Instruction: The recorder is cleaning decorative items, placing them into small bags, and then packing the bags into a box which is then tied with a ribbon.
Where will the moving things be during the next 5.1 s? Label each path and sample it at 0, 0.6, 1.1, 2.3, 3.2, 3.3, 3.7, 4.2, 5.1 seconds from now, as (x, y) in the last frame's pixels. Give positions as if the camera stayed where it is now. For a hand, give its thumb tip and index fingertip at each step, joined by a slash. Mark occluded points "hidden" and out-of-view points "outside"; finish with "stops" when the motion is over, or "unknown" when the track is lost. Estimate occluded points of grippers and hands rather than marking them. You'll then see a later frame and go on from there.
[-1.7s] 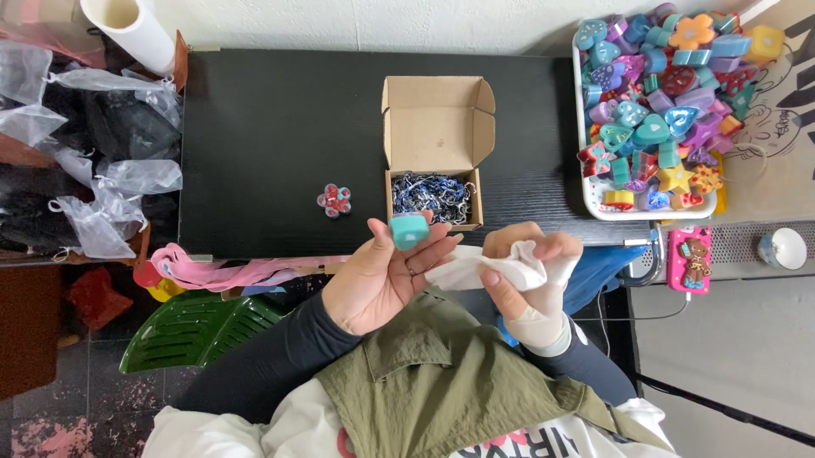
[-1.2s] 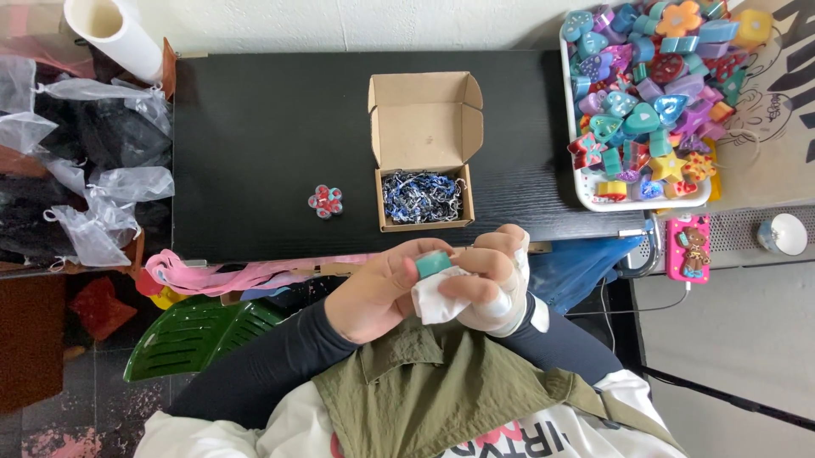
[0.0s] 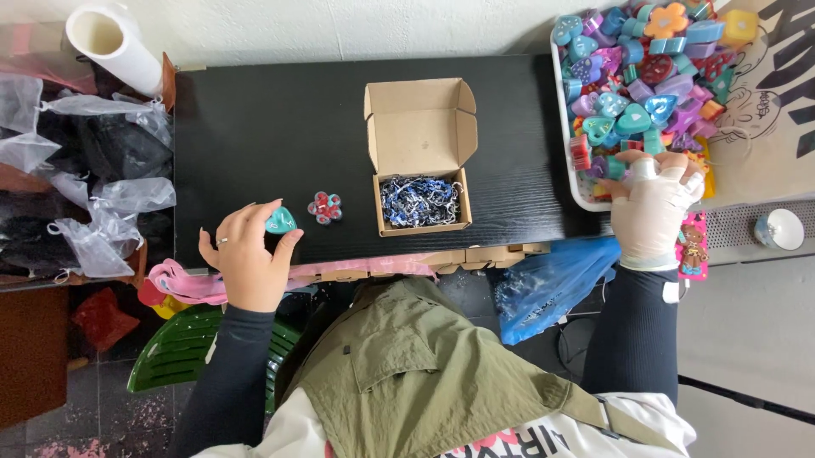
teal resin heart: (615, 167) (621, 164) (476, 248) (416, 266) (393, 247) (414, 271) (420, 295) (410, 284) (315, 273)
white cleaning wipe: hidden hidden (478, 280) (428, 249) (448, 245) (443, 248) (411, 276) (423, 301) (631, 164)
left hand: (303, 234)/(279, 207) (305, 230)/(265, 199) (423, 279)/(427, 247) (408, 268)/(405, 228) (400, 269)/(400, 210) (421, 292)/(420, 233) (427, 315)/(444, 275) (425, 313)/(436, 252) (330, 280)/(312, 252)
right hand: (609, 186)/(625, 170) (613, 185)/(632, 167) (494, 245)/(484, 236) (431, 276)/(437, 249) (470, 235)/(467, 220) (484, 227)/(464, 208) (446, 288)/(406, 257) (436, 275)/(406, 260) (600, 198)/(615, 183)

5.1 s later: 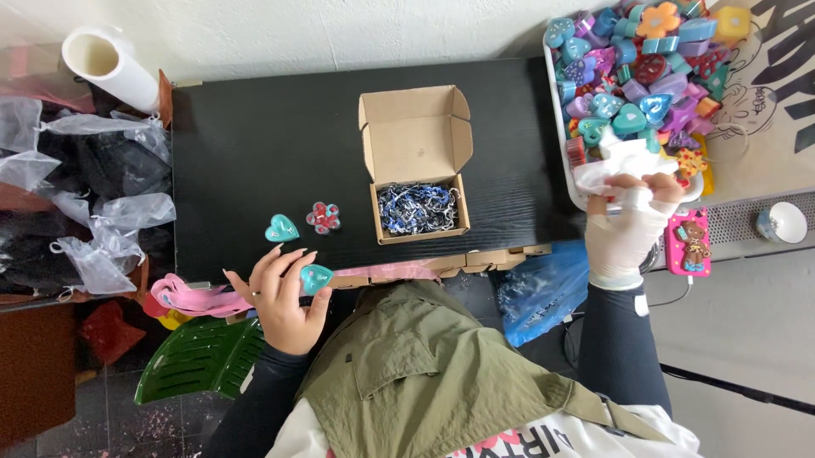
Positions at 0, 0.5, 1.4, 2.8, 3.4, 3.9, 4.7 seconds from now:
teal resin heart: (315, 279) (311, 269) (291, 237) (291, 237) (291, 237) hidden hidden
white cleaning wipe: (624, 163) (600, 168) (595, 177) stops
white organza bag: (136, 211) (136, 211) (136, 211) (352, 251) (372, 282) (367, 298) (253, 303)
left hand: (330, 285)/(312, 258) (329, 275)/(308, 250) (248, 223)/(213, 208) (327, 247)/(334, 250) (337, 275)/(334, 227) (302, 249)/(309, 224) (278, 306)/(254, 294)
right hand: (597, 196)/(611, 182) (568, 201)/(597, 186) (445, 272)/(449, 226) (377, 281)/(375, 272) (391, 314)/(391, 300) (408, 316)/(418, 304) (307, 254)/(267, 209)

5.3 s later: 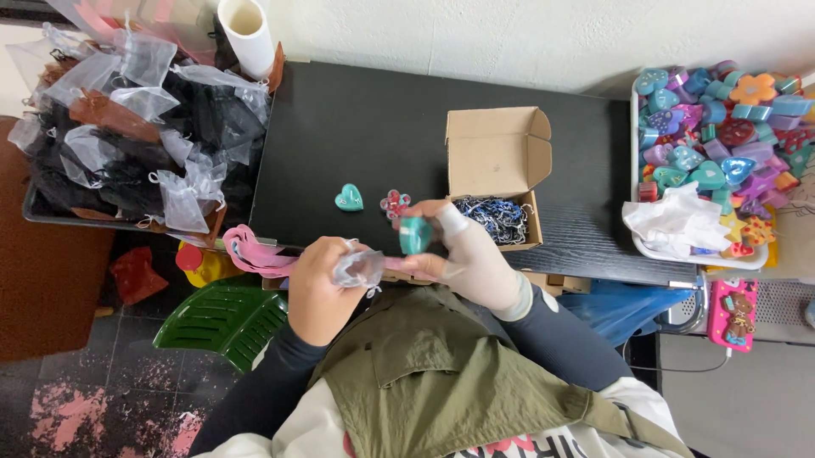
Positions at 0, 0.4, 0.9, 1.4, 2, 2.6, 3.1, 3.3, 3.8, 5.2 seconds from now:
teal resin heart: (413, 234) (439, 269) (419, 273) (410, 274) (403, 301) (397, 284) (445, 281) (516, 248) (501, 238) (501, 223)
white organza bag: (358, 267) (409, 270) (413, 273) (416, 267) (415, 295) (404, 285) (457, 275) (522, 244) (500, 236) (498, 218)
left hand: (372, 272)/(357, 254) (410, 272)/(404, 252) (425, 282)/(410, 266) (442, 299)/(414, 258) (413, 257)/(422, 262) (374, 230)/(391, 230) (411, 262)/(421, 236) (467, 266)/(466, 255) (447, 265)/(457, 259) (234, 187)/(228, 175)
right hand: (404, 267)/(407, 216) (438, 290)/(429, 247) (413, 321)/(417, 250) (428, 293)/(438, 280) (434, 307)/(447, 283) (452, 327)/(461, 277) (462, 277)/(460, 263) (533, 243)/(526, 227) (504, 234)/(499, 220) (508, 247)/(516, 237)

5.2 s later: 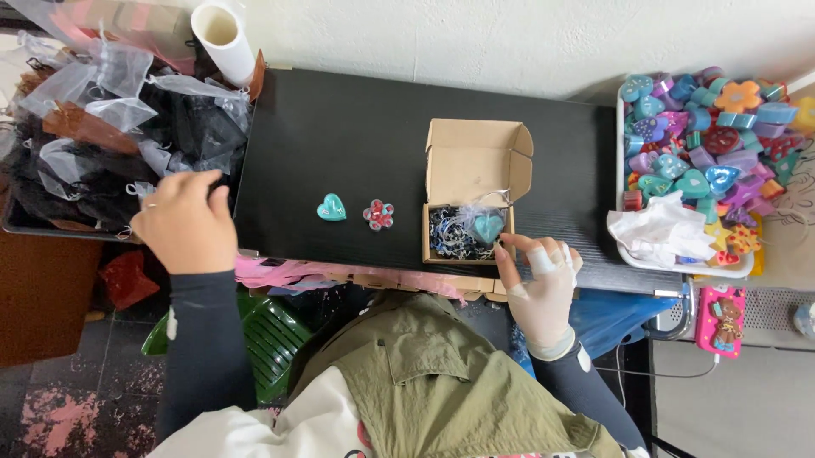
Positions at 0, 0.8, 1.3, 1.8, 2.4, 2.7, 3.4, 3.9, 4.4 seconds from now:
red resin flower: (378, 214) (378, 214) (378, 214) (378, 214) (378, 214) (378, 214) (378, 214) (378, 214) (395, 233)
black organza bag: (197, 127) (197, 127) (197, 127) (200, 121) (393, 231) (424, 245) (424, 289) (394, 301) (330, 264)
white organza bag: (153, 155) (163, 142) hidden hidden (176, 159) stops
left hand: (223, 195)/(216, 183) (218, 167)/(201, 146) (193, 155)/(173, 125) (200, 158)/(193, 132) (370, 226)/(370, 211) (404, 235)/(396, 238) (400, 263)/(415, 252) (400, 336)/(412, 285) (340, 258)/(326, 246)
right hand: (497, 251)/(505, 241) (489, 256)/(493, 246) (493, 256)/(495, 247) (492, 256)/(494, 248) (459, 285)/(462, 272) (437, 270)/(431, 269) (438, 308)/(461, 304) (420, 338)/(432, 314) (371, 247)/(359, 202)

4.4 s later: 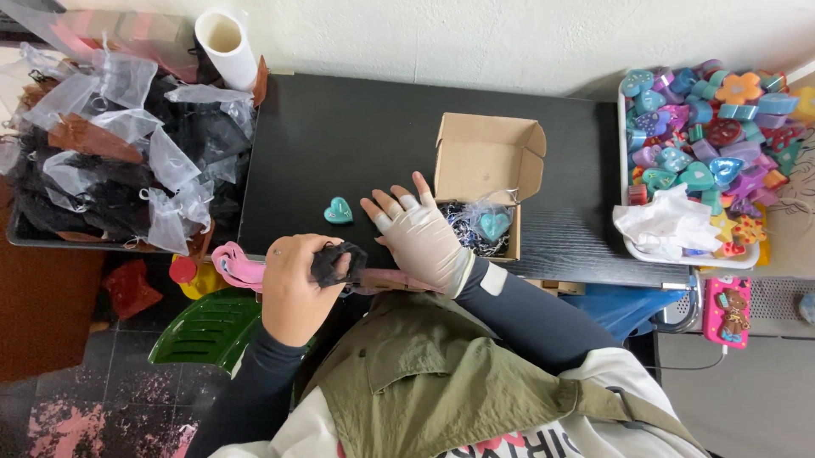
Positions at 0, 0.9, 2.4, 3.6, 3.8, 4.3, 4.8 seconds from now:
red resin flower: (405, 233) (446, 278) (435, 300) (493, 247) (498, 238) (489, 246) (484, 244)
black organza bag: (337, 263) (414, 273) (437, 294) (503, 243) (503, 234) (490, 243) (485, 239)
left hand: (347, 257)/(333, 245) (418, 282)/(415, 253) (424, 258)/(444, 256) (451, 253)/(448, 242) (449, 262)/(454, 253) stops
right hand: (377, 246)/(364, 201) (442, 304)/(436, 255) (456, 313)/(473, 301) (495, 256)/(497, 230) (496, 236)/(501, 212) (486, 238)/(486, 224) (483, 234)/(500, 225)

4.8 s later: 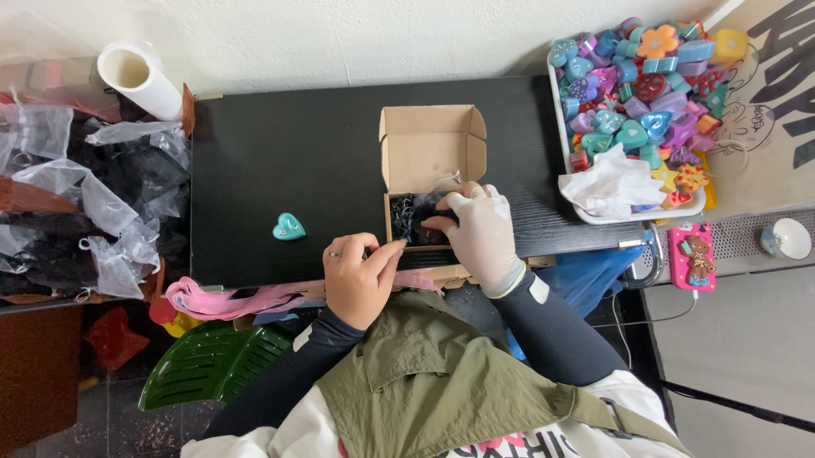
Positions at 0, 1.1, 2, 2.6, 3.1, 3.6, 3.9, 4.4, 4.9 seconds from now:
teal resin heart: (288, 228) (405, 275) (423, 285) (418, 295) (413, 283) (424, 278) (432, 313) (451, 309) (448, 306)
white organza bag: (108, 206) (108, 206) (166, 161) (355, 235) (367, 246) (368, 256) (371, 320) (382, 334) (393, 320)
left hand: (397, 252)/(399, 243) (412, 292)/(407, 249) (214, 200)/(169, 176) (352, 240)/(356, 232) (368, 254)/(365, 251) (365, 258)/(362, 265) (360, 247)/(372, 241) (362, 259)/(370, 295) (376, 262)/(410, 253)
right hand: (430, 222)/(445, 209) (434, 280)/(403, 237) (434, 296)/(415, 265) (411, 324)/(401, 278) (406, 314)/(402, 266) (422, 311)/(407, 264) (439, 352)/(409, 307) (472, 339)/(434, 304) (456, 345)/(429, 296)

